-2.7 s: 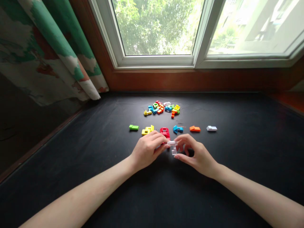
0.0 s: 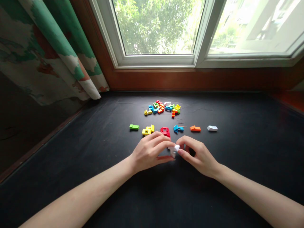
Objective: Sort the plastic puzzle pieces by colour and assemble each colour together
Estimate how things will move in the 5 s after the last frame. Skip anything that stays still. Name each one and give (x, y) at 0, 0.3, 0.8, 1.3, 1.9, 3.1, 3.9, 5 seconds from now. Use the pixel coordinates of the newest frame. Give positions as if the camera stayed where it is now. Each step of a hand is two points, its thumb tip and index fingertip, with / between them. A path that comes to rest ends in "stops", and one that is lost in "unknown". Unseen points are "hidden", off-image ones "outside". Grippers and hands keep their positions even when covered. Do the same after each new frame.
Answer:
left hand: (176, 158)/(176, 147) (176, 157)/(177, 148) (174, 153)/(172, 147) (171, 147)/(171, 146) (173, 151)/(172, 149) (171, 148)/(170, 145) (172, 150)/(171, 149) (171, 148)/(169, 146)

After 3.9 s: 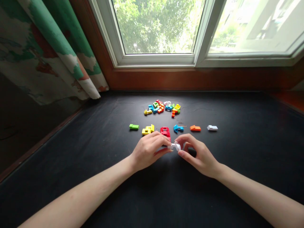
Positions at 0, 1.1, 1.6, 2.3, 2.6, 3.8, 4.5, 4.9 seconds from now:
white plastic puzzle piece: (175, 147) (174, 146) (197, 125) (219, 131) stops
left hand: (172, 150)/(171, 148) (171, 148)/(168, 146) (171, 146)/(170, 143) stops
right hand: (178, 151)/(176, 144) (178, 152)/(176, 144) (202, 127)/(197, 122) (222, 134)/(218, 130) (220, 134)/(212, 124) (221, 135)/(213, 128) (218, 136)/(208, 127) (218, 135)/(209, 129)

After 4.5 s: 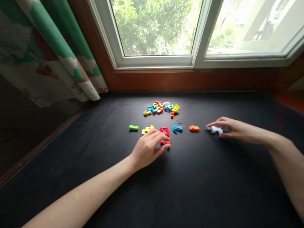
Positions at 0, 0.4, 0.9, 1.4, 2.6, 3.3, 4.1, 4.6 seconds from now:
orange plastic puzzle piece: (160, 110) (160, 110) (160, 110) (161, 110) (172, 147) (173, 148) (173, 151) (171, 149)
left hand: (168, 145)/(169, 142) (169, 144)/(169, 142) (162, 129)/(162, 125) (160, 112)/(158, 111) (172, 154)/(167, 150) (169, 150)/(170, 147) (168, 151)/(168, 147) (167, 150)/(169, 148)
right hand: (216, 135)/(206, 127) (216, 134)/(207, 128) (215, 132)/(206, 124) (192, 147)/(183, 144) (172, 148)/(174, 145) (174, 152)/(175, 148) (174, 158)/(177, 153) (175, 151)/(175, 151)

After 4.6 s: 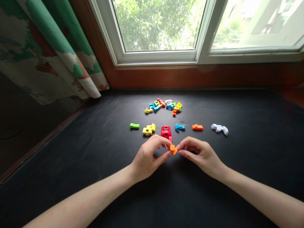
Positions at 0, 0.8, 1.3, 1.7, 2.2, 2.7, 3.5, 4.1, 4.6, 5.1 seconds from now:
left hand: (169, 151)/(171, 148) (169, 149)/(177, 144) (174, 155)/(173, 144) (174, 154)/(173, 144) (174, 155)/(174, 147) (169, 152)/(174, 145) (169, 152)/(173, 144) (173, 156)/(173, 146) (172, 155)/(174, 146) (174, 156)/(177, 146)
right hand: (178, 151)/(177, 151) (180, 150)/(179, 148) (177, 155)/(177, 150) (180, 152)/(180, 151) (180, 152)/(182, 153) (179, 153)/(180, 148) (180, 152)/(178, 149) (181, 152)/(178, 148) (182, 151)/(180, 149) (184, 154)/(180, 153)

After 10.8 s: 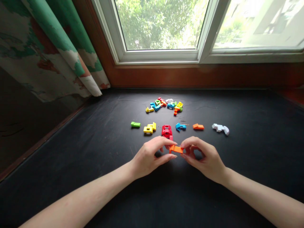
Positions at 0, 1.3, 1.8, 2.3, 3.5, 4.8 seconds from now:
left hand: (174, 156)/(176, 145) (175, 156)/(174, 149) (175, 157)/(174, 152) (175, 156)/(175, 146) (174, 154)/(176, 148) (174, 152)/(173, 147)
right hand: (183, 154)/(182, 150) (182, 155)/(181, 152) (182, 154)/(181, 151) (182, 155)/(182, 152) (182, 155)/(181, 151) (178, 162)/(180, 148)

